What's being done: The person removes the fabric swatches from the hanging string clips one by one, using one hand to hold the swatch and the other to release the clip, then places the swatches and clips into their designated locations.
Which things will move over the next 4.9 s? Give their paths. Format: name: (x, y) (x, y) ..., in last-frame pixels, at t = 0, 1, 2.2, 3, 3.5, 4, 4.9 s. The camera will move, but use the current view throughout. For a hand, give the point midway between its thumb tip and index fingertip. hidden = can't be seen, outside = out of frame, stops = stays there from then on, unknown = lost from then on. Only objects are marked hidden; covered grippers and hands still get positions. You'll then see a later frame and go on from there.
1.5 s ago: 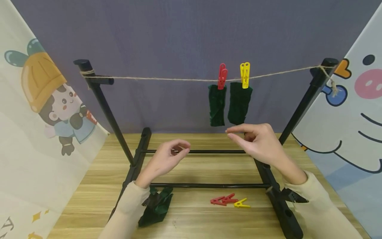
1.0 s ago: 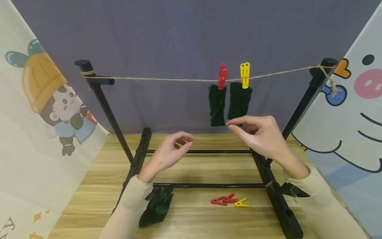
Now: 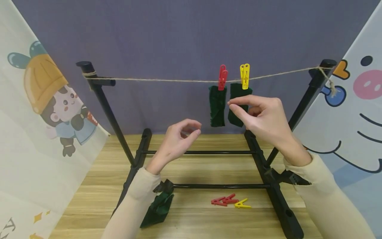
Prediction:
dark green fabric swatch: (218, 106) (218, 106) (216, 106) (213, 106) (211, 106) (213, 105) (209, 118)
left hand: (202, 129) (213, 116) (217, 110) (211, 109) (209, 110) (212, 110) (208, 112)
right hand: (234, 107) (227, 72) (225, 78) (227, 82) (230, 82) (232, 79) (238, 73)

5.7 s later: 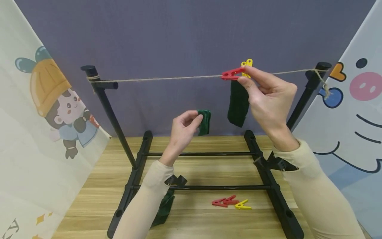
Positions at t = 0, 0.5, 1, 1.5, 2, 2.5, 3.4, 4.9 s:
dark green fabric swatch: (204, 122) (203, 124) (201, 125) (200, 128) (198, 130) (197, 135) (193, 152) (184, 170)
red clothespin: (232, 74) (232, 78) (229, 84) (227, 94) (224, 105) (222, 115) (222, 131) (219, 165)
left hand: (204, 116) (201, 118) (200, 120) (200, 122) (198, 126) (196, 132) (194, 145) (186, 165)
right hand: (245, 70) (245, 74) (241, 83) (238, 93) (234, 106) (231, 116) (229, 133) (226, 165)

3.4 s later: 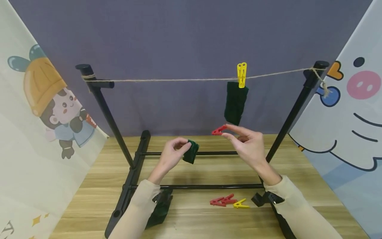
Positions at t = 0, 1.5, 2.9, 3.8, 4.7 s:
dark green fabric swatch: (191, 152) (182, 170) (172, 186) (170, 200) (168, 207)
red clothespin: (220, 130) (217, 165) (208, 195) (206, 198) (206, 201)
left hand: (192, 144) (184, 164) (177, 182) (175, 195) (171, 201)
right hand: (227, 132) (224, 164) (211, 196) (212, 201) (212, 204)

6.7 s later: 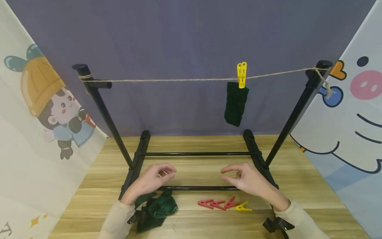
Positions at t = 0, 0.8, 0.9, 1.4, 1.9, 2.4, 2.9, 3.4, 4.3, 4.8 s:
left hand: (176, 174) (179, 171) (179, 171) (183, 168) (185, 166) (187, 163) (191, 161) (194, 159) (201, 150) (206, 143)
right hand: (223, 177) (232, 165) (234, 163) (241, 156) (246, 148) (252, 138) (255, 129) (255, 121) (258, 102) (262, 87)

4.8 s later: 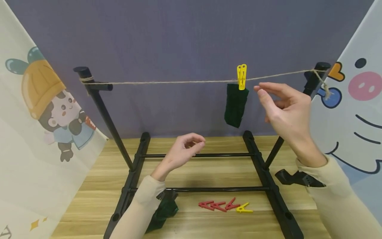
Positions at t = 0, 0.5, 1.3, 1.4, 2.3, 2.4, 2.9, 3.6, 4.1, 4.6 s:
dark green fabric swatch: (236, 106) (236, 106) (236, 106) (236, 106) (239, 108) (239, 107) (238, 104) (232, 103) (232, 103) (226, 108)
left hand: (206, 144) (208, 135) (221, 114) (223, 112) (240, 100) (241, 100) (238, 97) (234, 99) (230, 98) (224, 100)
right hand: (261, 89) (258, 81) (247, 68) (248, 66) (244, 68) (245, 71) (247, 68) (253, 71) (255, 68) (257, 63)

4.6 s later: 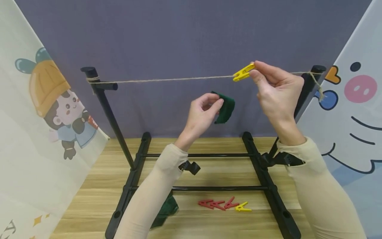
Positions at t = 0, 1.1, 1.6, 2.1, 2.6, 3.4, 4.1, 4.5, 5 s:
dark green fabric swatch: (226, 108) (215, 116) (213, 120) (209, 124) (209, 129) (206, 136) (200, 145) (197, 149) (191, 159)
yellow clothespin: (244, 72) (244, 78) (239, 90) (232, 104) (226, 116) (221, 124) (218, 137) (217, 146) (218, 164)
left hand: (224, 100) (213, 109) (211, 113) (208, 117) (208, 122) (205, 131) (199, 140) (196, 145) (190, 152)
right hand: (256, 65) (257, 73) (251, 86) (243, 102) (235, 114) (229, 123) (225, 137) (223, 147) (221, 163)

